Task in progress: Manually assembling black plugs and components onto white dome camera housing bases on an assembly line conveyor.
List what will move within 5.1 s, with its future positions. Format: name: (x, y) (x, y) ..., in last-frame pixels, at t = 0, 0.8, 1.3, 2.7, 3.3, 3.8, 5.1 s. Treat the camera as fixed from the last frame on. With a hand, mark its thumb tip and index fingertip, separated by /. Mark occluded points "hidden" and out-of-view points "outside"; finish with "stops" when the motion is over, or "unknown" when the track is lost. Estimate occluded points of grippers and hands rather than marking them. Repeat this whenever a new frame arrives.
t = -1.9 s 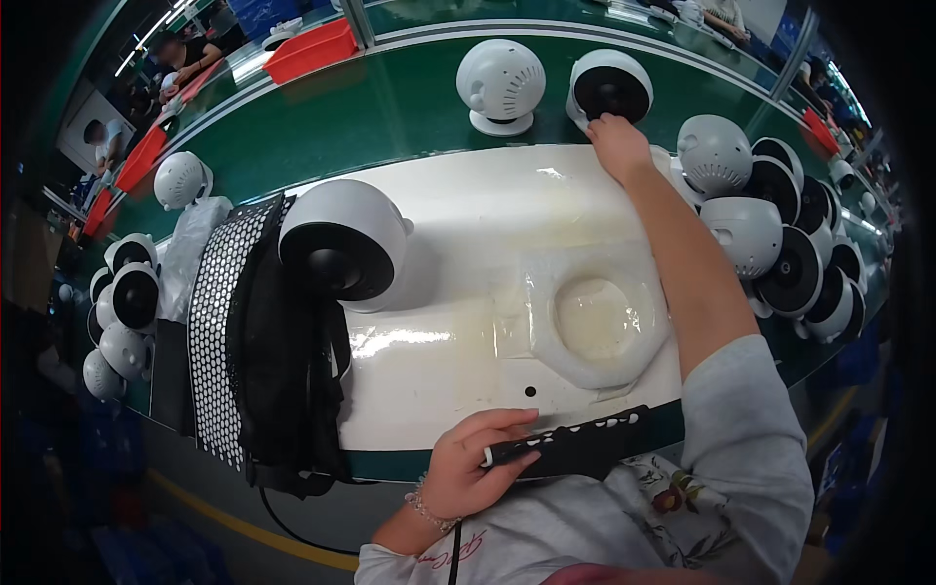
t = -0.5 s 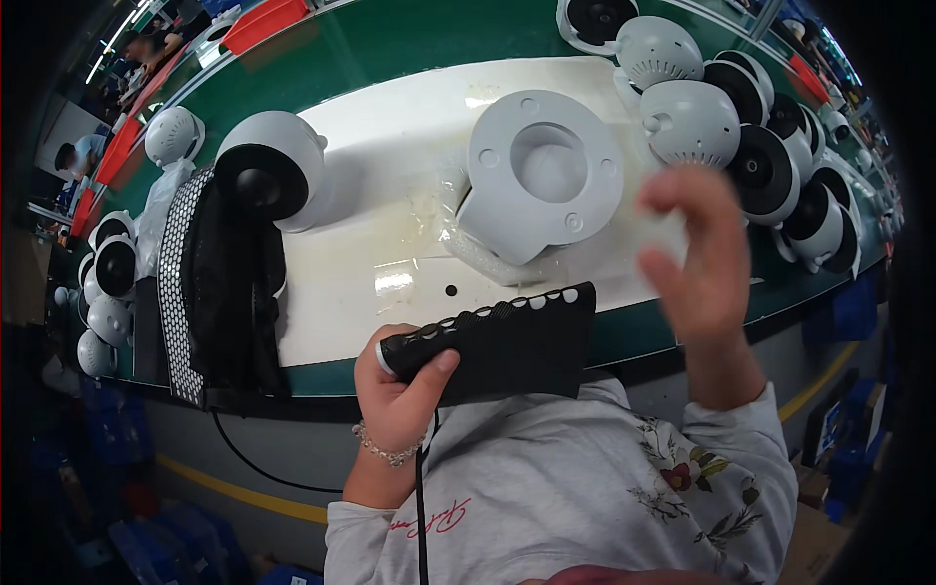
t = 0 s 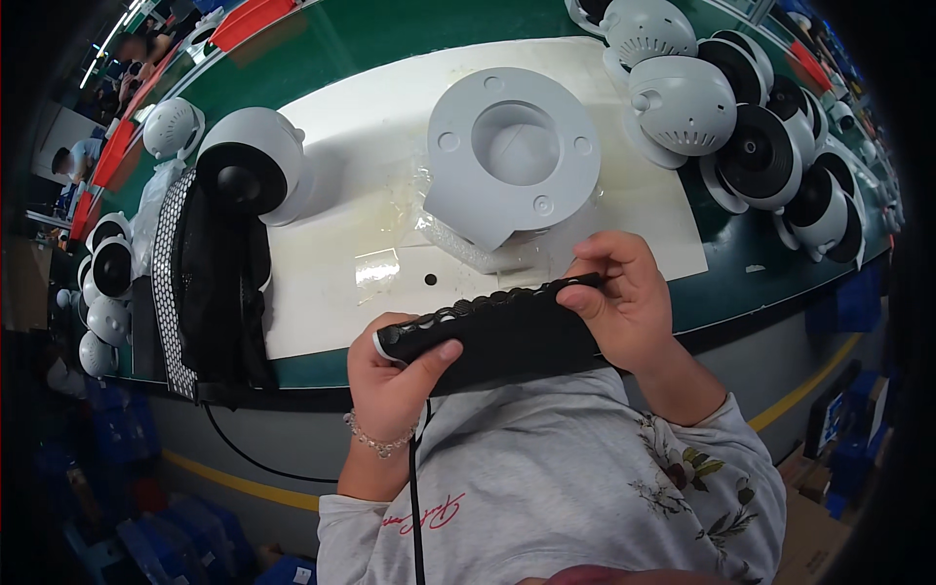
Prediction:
black adhesive pad sheet: (497, 336) (507, 341) (533, 317) hidden (555, 309) (552, 307) (543, 316)
left hand: (455, 347)/(432, 329) (462, 359)/(446, 354) (482, 319)/(472, 302) unknown
right hand: (560, 300)/(570, 251) (548, 323)/(552, 234) (563, 71)/outside (485, 144)/(448, 43) (577, 171)/(549, 130) (602, 162)/(596, 154) (576, 233)/(582, 225)

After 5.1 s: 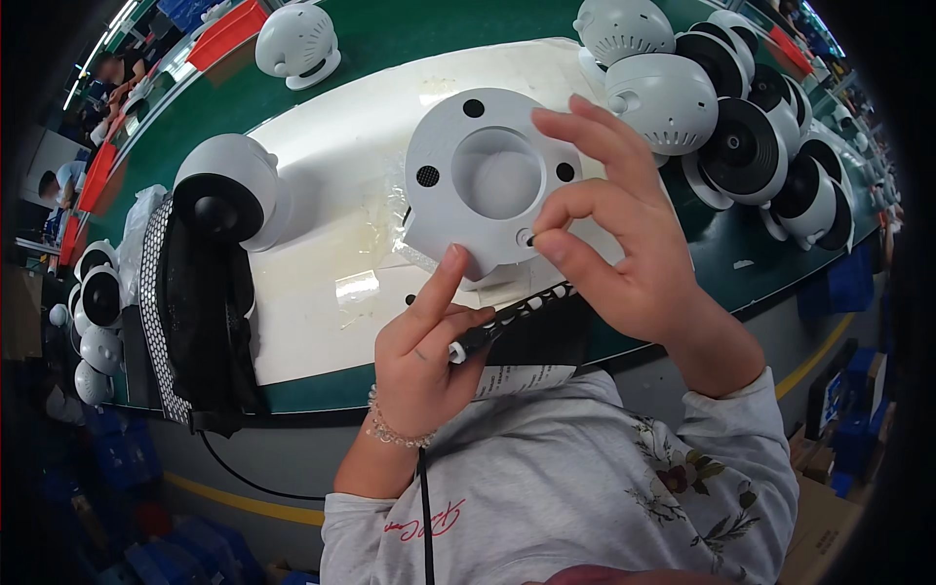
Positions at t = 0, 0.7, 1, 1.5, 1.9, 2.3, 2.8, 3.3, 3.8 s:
black adhesive pad sheet: (526, 331) (542, 332) (454, 343) (426, 341) (427, 338) (427, 338) (488, 352) (473, 357) (474, 351)
white dome camera housing: (490, 178) (478, 175) (447, 49) outside outside stops
white dome camera housing: (297, 44) (297, 44) (297, 44) (297, 44) (320, 8) (297, 33) (459, 203) (482, 196) (482, 196)
left hand: (470, 337)/(479, 313) (473, 345)/(472, 325) (405, 363)/(385, 349) (382, 358)/(356, 339) (387, 356)/(367, 343) (382, 351)/(366, 338) (434, 364)/(420, 357) (434, 361)/(418, 356) (435, 362)/(415, 368)
right hand: (554, 250)/(560, 240) (496, 114)/(472, 55) (447, 13)/(452, 5) (485, 45)/(493, 38) (369, 72)/(385, 37) outside (545, 160)/(540, 133) (541, 340)/(541, 321) (542, 362)/(546, 360)

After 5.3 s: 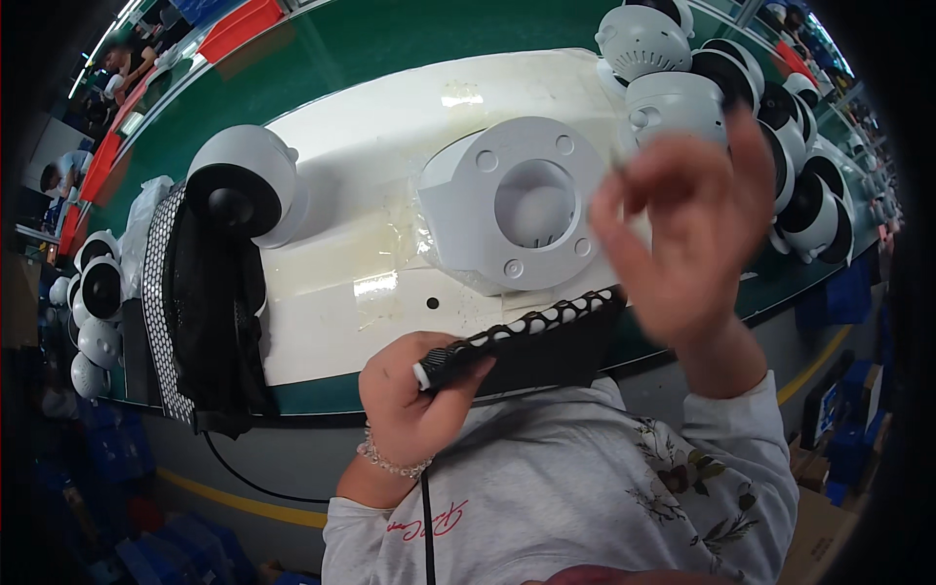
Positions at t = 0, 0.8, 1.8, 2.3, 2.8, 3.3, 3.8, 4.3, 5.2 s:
black adhesive pad sheet: (526, 347) (549, 338) (547, 336) (543, 338) (531, 339) (528, 340) (548, 339) (551, 334) (454, 353)
white dome camera housing: (515, 205) (507, 199) (486, 207) (484, 205) (493, 204) (500, 204) (515, 204) (519, 201) outside
left hand: (475, 356)/(463, 350) (494, 345)/(483, 332) (496, 338)/(483, 323) (492, 334)/(478, 320) (494, 333)/(480, 319) (491, 335)/(484, 323) (502, 339)/(492, 312) (502, 333)/(485, 307) (407, 370)/(387, 359)
right hand: (596, 230)/(693, 114) (575, 164)/(552, 45) (514, 159)/(492, 66) (540, 194)/(511, 124) (532, 267)/(543, 257) (539, 324)/(540, 282) (584, 293)/(591, 280) (604, 268)/(606, 244) (415, 25)/(418, 16)

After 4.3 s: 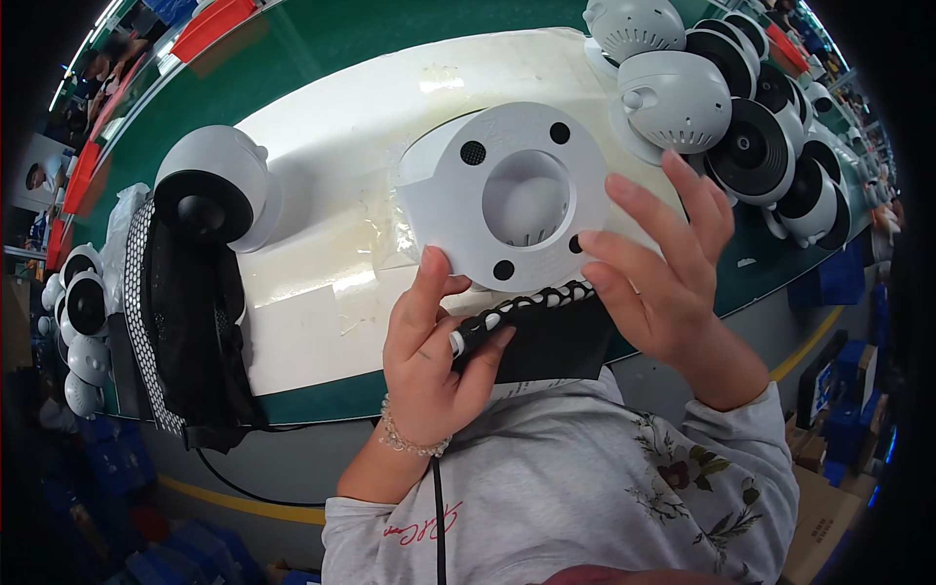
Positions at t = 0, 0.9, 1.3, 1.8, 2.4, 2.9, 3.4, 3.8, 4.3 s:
black adhesive pad sheet: (544, 333) (442, 357) (434, 360) (452, 396) (469, 411) (479, 412) (514, 373) (511, 356) (500, 358)
white dome camera housing: (506, 196) outside outside outside stops
white dome camera housing: (214, 187) (214, 187) (214, 187) (214, 187) (224, 187) (329, 187) (493, 205) (494, 198) (494, 198)
left hand: (492, 333)/(472, 307) (394, 376)/(372, 365) (391, 372)/(368, 366) (414, 402)/(395, 395) (426, 416)/(410, 406) (435, 415)/(420, 411) (465, 380)/(442, 381) (476, 379)/(452, 354) (446, 370)/(426, 368)
right hand: (601, 264)/(603, 239) (390, 7)/outside (439, 31)/(430, 29) (306, 243)/(295, 221) (265, 219)/(249, 203) (345, 132)/(350, 129) (554, 186)/(549, 113) (571, 336)/(591, 278) (577, 340)/(594, 308)

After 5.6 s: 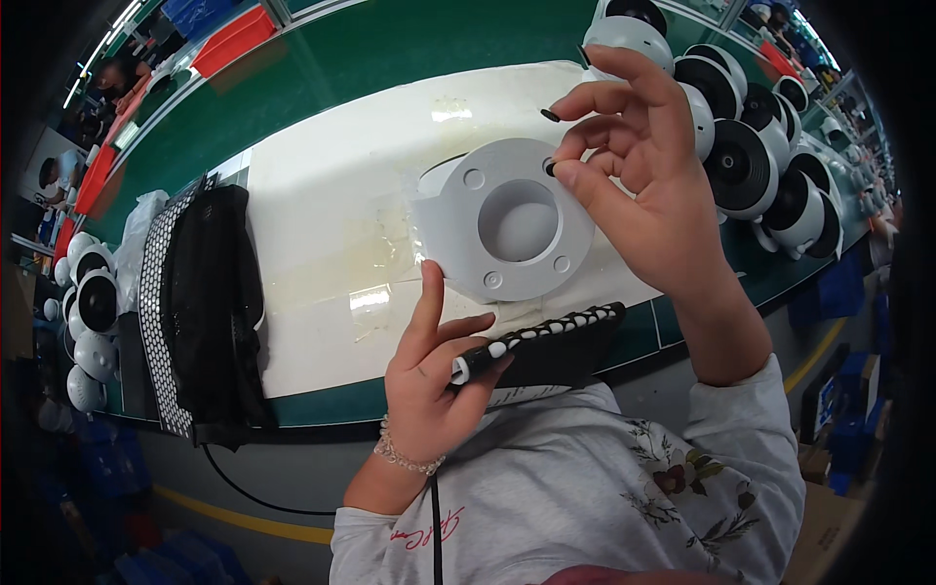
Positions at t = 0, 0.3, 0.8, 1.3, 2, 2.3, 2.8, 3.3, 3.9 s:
black adhesive pad sheet: (544, 348) (560, 349) (565, 342) (555, 345) (542, 343) (536, 338) (518, 359) (521, 343) (547, 334)
white dome camera housing: (506, 219) (512, 217) (507, 217) (503, 217) (502, 209) (507, 211) (514, 211) (513, 207) (535, 208)
left hand: (498, 357)/(486, 338) (505, 361)/(497, 341) (512, 350)/(505, 333) (512, 345)/(503, 330) (503, 337)/(498, 320) (503, 337)/(500, 317) (489, 342)/(495, 321) (492, 341)/(497, 319) (500, 336)/(487, 327)
right hand: (576, 174)/(590, 50) (594, 200)/(603, 106) (533, 172)/(529, 87) (563, 222)/(546, 179) (542, 270)/(539, 258) (542, 323)/(540, 252) (517, 339)/(520, 321) (528, 342)/(531, 327) (597, 258)/(595, 249)

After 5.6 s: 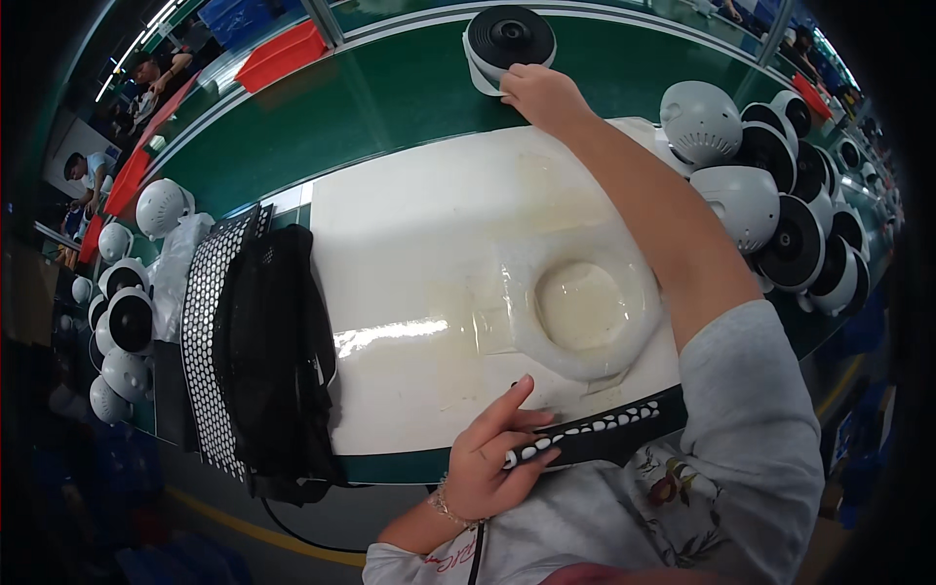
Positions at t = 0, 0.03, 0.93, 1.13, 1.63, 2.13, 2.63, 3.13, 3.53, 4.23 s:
black adhesive pad sheet: (592, 434) (592, 433) (576, 435) (574, 448) (573, 438) (587, 432) (587, 432) (592, 437) (585, 433) (630, 417)
white dome camera housing: (509, 48) (508, 49) (653, 94) (653, 94) (653, 94) (653, 94) (653, 94) hidden hidden hidden
white dome camera housing: (734, 208) (734, 208) (735, 183) (747, 245) (611, 302) (607, 298) stops
left hand: (546, 447)/(529, 441) (546, 446)/(529, 440) (534, 440)/(522, 429) (534, 451)/(522, 445) (529, 449)/(515, 430) (554, 444)/(537, 434) (548, 447)/(532, 445) (545, 448)/(529, 450) (544, 444)/(530, 440) (583, 425)/(590, 415)
right hand: (503, 101)/(511, 96) (506, 104)/(514, 100) (691, 265)/(703, 229) (747, 270)/(757, 255) (680, 299)/(645, 290) (635, 420)/(656, 359) (648, 412)/(666, 402) (653, 421)/(701, 431) (649, 423)/(690, 425) (685, 266)/(747, 159)

